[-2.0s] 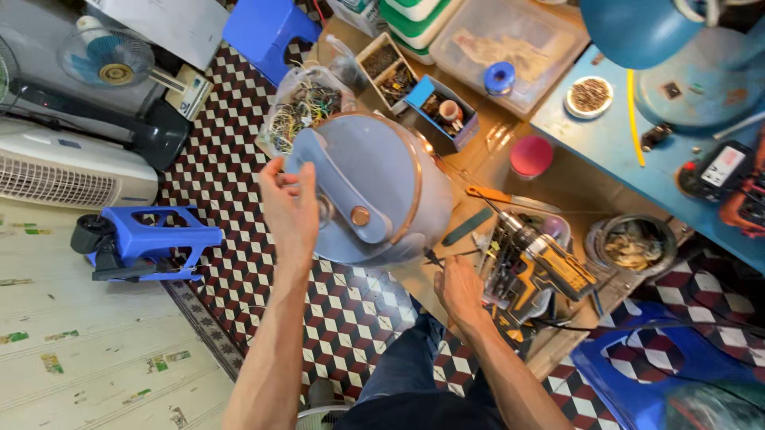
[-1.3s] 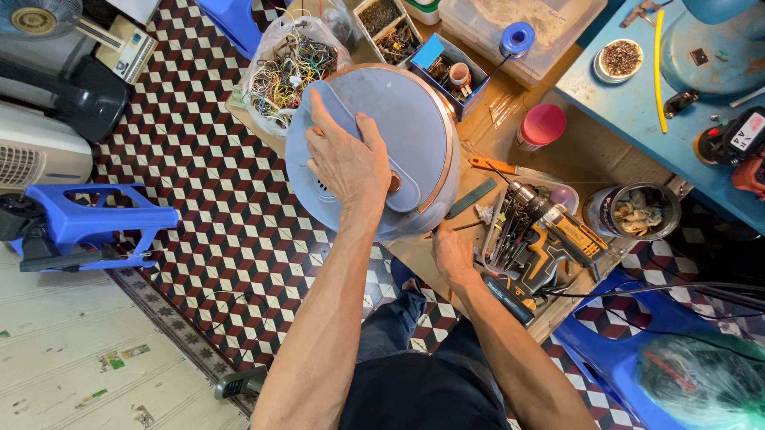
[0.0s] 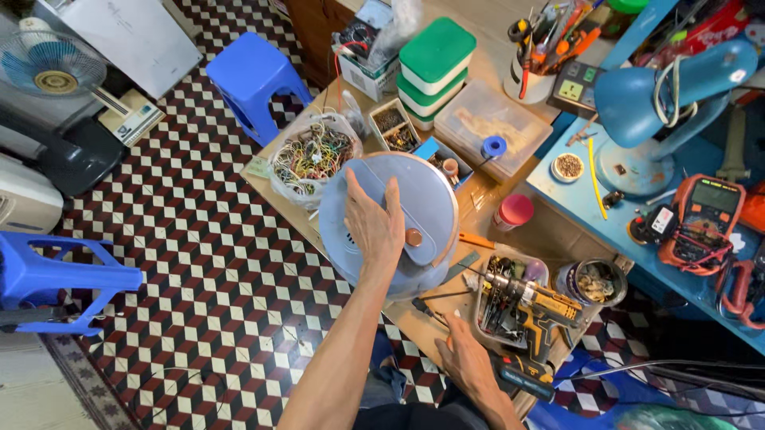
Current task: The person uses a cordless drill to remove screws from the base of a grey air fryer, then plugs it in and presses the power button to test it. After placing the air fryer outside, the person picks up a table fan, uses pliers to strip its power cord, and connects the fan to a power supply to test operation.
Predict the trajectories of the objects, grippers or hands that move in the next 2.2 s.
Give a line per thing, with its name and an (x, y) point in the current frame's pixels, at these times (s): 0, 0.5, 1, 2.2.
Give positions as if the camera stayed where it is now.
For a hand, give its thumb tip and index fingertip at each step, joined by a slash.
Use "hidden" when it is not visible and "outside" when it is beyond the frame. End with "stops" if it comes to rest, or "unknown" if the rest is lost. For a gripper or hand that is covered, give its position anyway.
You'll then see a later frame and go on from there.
grey air fryer with copper trim: (390, 223) (388, 224) (391, 233) outside
left hand: (393, 180)/(346, 167) (309, 240)/(278, 218) (372, 241)/(392, 203) outside
right hand: (436, 340)/(447, 310) (485, 350)/(497, 331) (452, 308)/(468, 294) outside

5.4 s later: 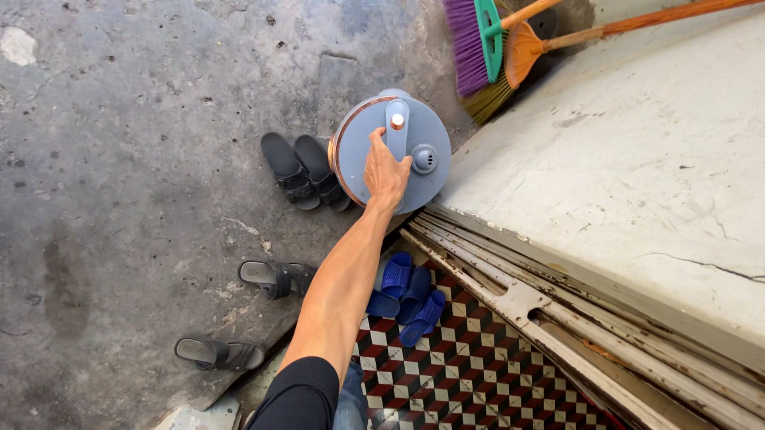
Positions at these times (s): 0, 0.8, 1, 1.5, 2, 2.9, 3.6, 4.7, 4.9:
grey air fryer with copper trim: (390, 153) (373, 164) stops
left hand: (409, 160)/(379, 130) (437, 405)/(421, 367) outside outside outside outside outside outside outside

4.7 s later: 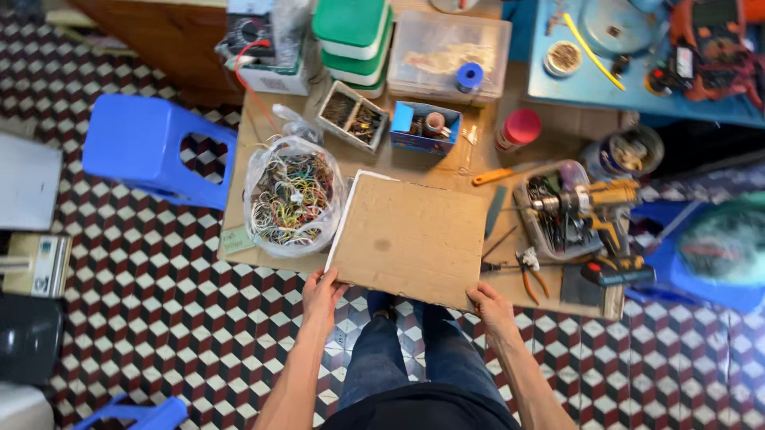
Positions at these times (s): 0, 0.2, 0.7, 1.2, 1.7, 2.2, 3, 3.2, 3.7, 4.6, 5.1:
brown cardboard sheet: (410, 241) (420, 270) (399, 272) (399, 270) (651, 375) outside outside outside outside outside outside
crumpled white tissue scrap: (530, 257) (530, 257) (543, 272) (544, 277) outside outside outside outside outside outside outside
left hand: (333, 265)/(332, 262) (332, 295)/(337, 283) (318, 305)/(329, 299) (313, 301)/(324, 296) (493, 320)/(498, 318) outside/(743, 417) outside outside outside outside outside
right hand: (468, 289)/(463, 282) (480, 326)/(472, 314) (523, 284)/(528, 283) (536, 279)/(543, 284) outside outside outside outside outside outside outside

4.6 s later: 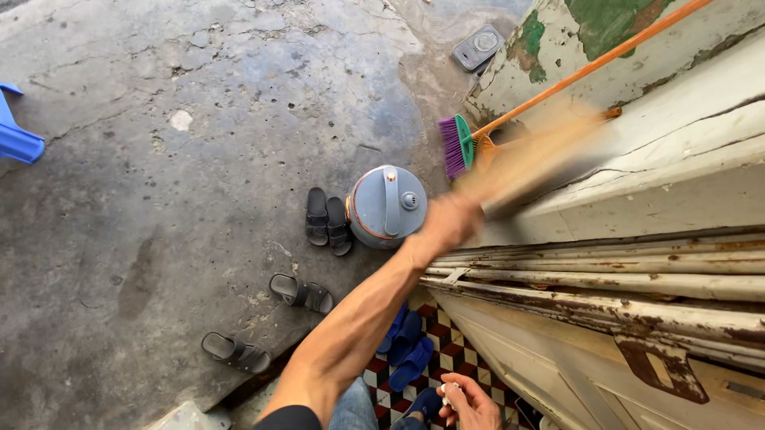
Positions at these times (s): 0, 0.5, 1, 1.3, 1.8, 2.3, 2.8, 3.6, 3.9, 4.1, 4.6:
brown cardboard sheet: (532, 161) (365, 157) (356, 220) (345, 222) (326, 295) outside outside outside outside outside outside
crumpled white tissue scrap: (447, 392) (446, 313) (444, 187) hidden hidden hidden hidden hidden hidden hidden hidden
left hand: (465, 196)/(476, 185) (347, 221)/(348, 188) (332, 272)/(334, 252) (307, 291)/(314, 275) (277, 307)/(278, 297) outside outside outside outside outside outside
right hand: (450, 381)/(445, 377) (445, 226)/(450, 218) (432, 224)/(456, 187) (358, 220)/(369, 187) (402, 327)/(403, 322) outside outside outside outside outside outside

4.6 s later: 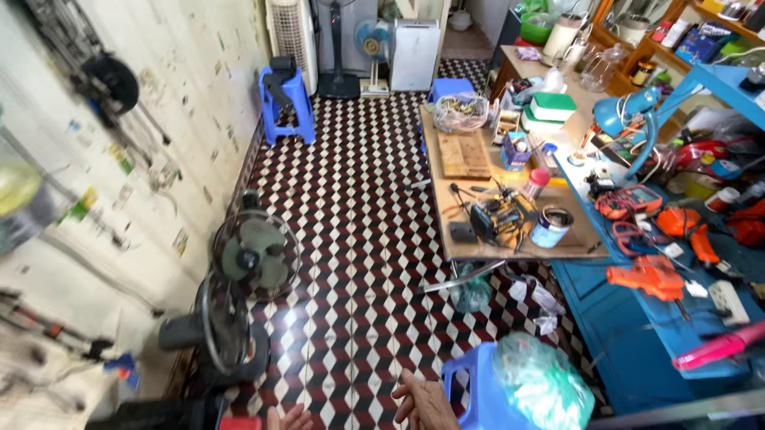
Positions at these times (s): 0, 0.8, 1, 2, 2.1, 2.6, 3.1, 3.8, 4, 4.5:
table fan with green blades: (255, 253) (255, 253) (255, 253) (255, 253) (255, 253) (255, 253) (255, 253) (255, 253) (255, 253) (268, 284)
left hand: (271, 386)/(313, 388) (262, 335)/(276, 339) (270, 302)/(275, 302) (256, 417)/(266, 406) outside (236, 410)/(246, 409) (260, 339)/(270, 341) (249, 292)/(260, 297) (248, 283)/(259, 289) (270, 326)/(282, 331)
right hand: (404, 365)/(393, 396) (359, 272)/(356, 284) (345, 255)/(341, 268) (286, 298)/(292, 308) (280, 309)/(286, 319) (275, 242)/(266, 250) (329, 157)/(322, 159) (319, 141)/(316, 148) (293, 188)/(293, 194) (258, 251)/(273, 255)

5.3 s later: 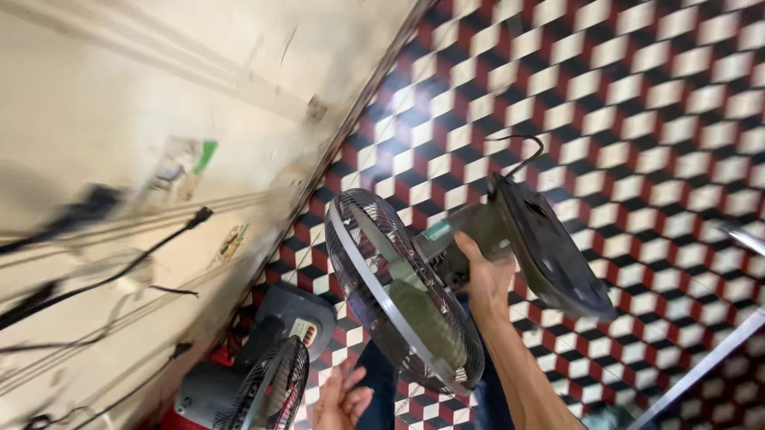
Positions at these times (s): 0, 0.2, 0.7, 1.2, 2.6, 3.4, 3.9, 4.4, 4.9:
table fan with green blades: (430, 287) (526, 357) outside outside outside outside outside outside outside
left hand: (333, 368)/(347, 364) (333, 349)/(351, 339) (588, 289)/(595, 278) outside outside outside outside outside outside
right hand: (459, 237)/(478, 223) (585, 325)/(626, 297) unknown

